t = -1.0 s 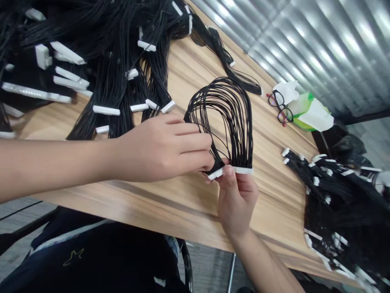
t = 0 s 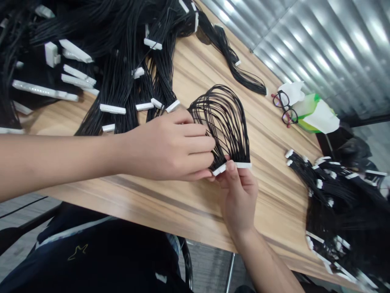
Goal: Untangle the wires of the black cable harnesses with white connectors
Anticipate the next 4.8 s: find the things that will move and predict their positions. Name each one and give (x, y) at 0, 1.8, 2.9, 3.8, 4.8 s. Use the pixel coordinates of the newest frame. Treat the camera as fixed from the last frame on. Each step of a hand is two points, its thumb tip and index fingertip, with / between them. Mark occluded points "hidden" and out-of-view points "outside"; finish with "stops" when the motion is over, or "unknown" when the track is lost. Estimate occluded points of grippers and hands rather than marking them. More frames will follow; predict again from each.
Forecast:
black wire harness with white connectors: (222, 130) (195, 131) (223, 129) (207, 133) (240, 125)
right hand: (230, 159)/(219, 161) (209, 178)/(201, 181) (225, 163)/(216, 166) (222, 175)/(214, 179) (243, 166)/(239, 164)

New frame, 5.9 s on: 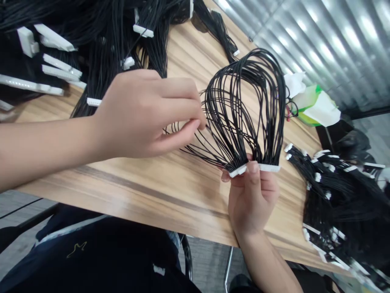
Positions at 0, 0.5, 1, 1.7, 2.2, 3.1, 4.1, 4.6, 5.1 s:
black wire harness with white connectors: (239, 116) (223, 126) (227, 125) (178, 141) (178, 141) (175, 139) (148, 176) (158, 164) (165, 157)
left hand: (200, 126)/(192, 132) (192, 117)/(185, 108) (195, 117)/(188, 124) (207, 146)/(210, 147) (208, 148)/(208, 147) (203, 157)/(213, 167) unknown
right hand: (252, 157)/(241, 158) (235, 164)/(225, 164) (238, 166)/(227, 165) (203, 185)/(199, 192) (203, 183)/(197, 189) (202, 179)/(194, 194) (189, 205)/(186, 219) (199, 190)/(192, 203) (199, 187)/(197, 210)

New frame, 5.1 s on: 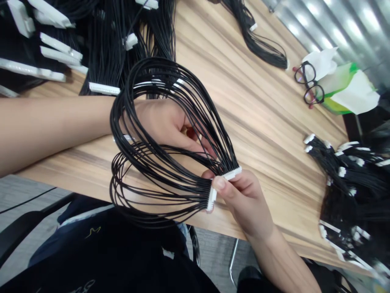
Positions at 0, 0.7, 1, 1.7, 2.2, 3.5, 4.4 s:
black wire harness with white connectors: (172, 146) (195, 135) (268, 94) (244, 99) (240, 101) (250, 103) (238, 107)
left hand: (209, 152)/(201, 158) (221, 136)/(218, 138) unknown
right hand: (211, 179)/(207, 202) (234, 169)/(223, 176) (281, 146)/(264, 145) (248, 146)/(234, 147) (244, 146)/(231, 148) (260, 145)/(248, 146) (239, 149)/(226, 156)

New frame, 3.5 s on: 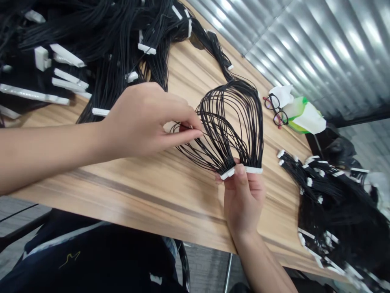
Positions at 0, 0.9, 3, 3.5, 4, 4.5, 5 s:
black wire harness with white connectors: (227, 130) (218, 132) (151, 184) (159, 171) (221, 127) (218, 133) (218, 134)
left hand: (200, 131)/(195, 134) (205, 156)/(202, 158) (205, 174)/(190, 181) (197, 166)/(201, 170) unknown
right hand: (236, 163)/(228, 163) (221, 165)/(212, 171) (188, 208)/(188, 227) (201, 188)/(193, 207) (235, 165)/(223, 166) (221, 165)/(212, 166) (221, 163)/(213, 164)

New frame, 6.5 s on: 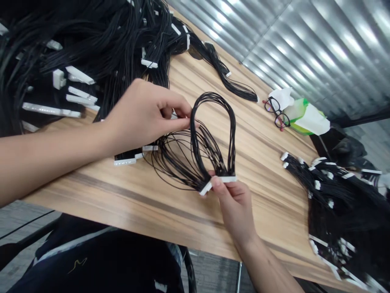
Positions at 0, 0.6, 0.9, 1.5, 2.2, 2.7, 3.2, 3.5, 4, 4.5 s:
black wire harness with white connectors: (199, 146) (167, 176) (162, 179) (165, 178) (164, 175) (191, 153) (216, 139) (214, 142) stops
left hand: (197, 123)/(189, 124) (199, 168)/(201, 172) (194, 178)/(199, 186) (213, 177)/(200, 175) (200, 181)/(206, 186) (207, 150)/(198, 157) (195, 130)/(218, 94) (212, 174)/(203, 177) (213, 162)/(201, 167) (197, 206)/(160, 180)
right hand: (212, 174)/(201, 184) (194, 199)/(190, 214) (191, 203)/(189, 223) (193, 202)/(192, 225) (186, 206)/(192, 221) (211, 184)/(202, 195) (227, 176)/(218, 173) (217, 173)/(208, 176) (215, 170)/(207, 173) (224, 167)/(215, 170)

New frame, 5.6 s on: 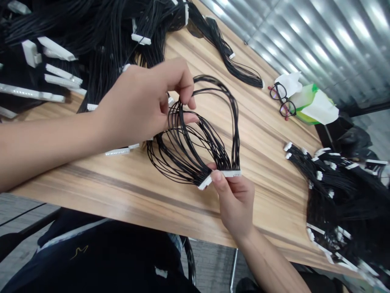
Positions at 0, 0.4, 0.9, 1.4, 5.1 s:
black wire harness with white connectors: (198, 137) (199, 134) (202, 129) (205, 128) (216, 125)
left hand: (202, 117)/(182, 107) (207, 129)/(192, 124) (203, 136)/(188, 127) (206, 149)/(195, 144) (209, 149)/(188, 160)
right hand: (212, 168)/(201, 173) (215, 172)/(202, 185) (216, 177)/(214, 173) (215, 177)/(216, 173) (220, 169)/(210, 165)

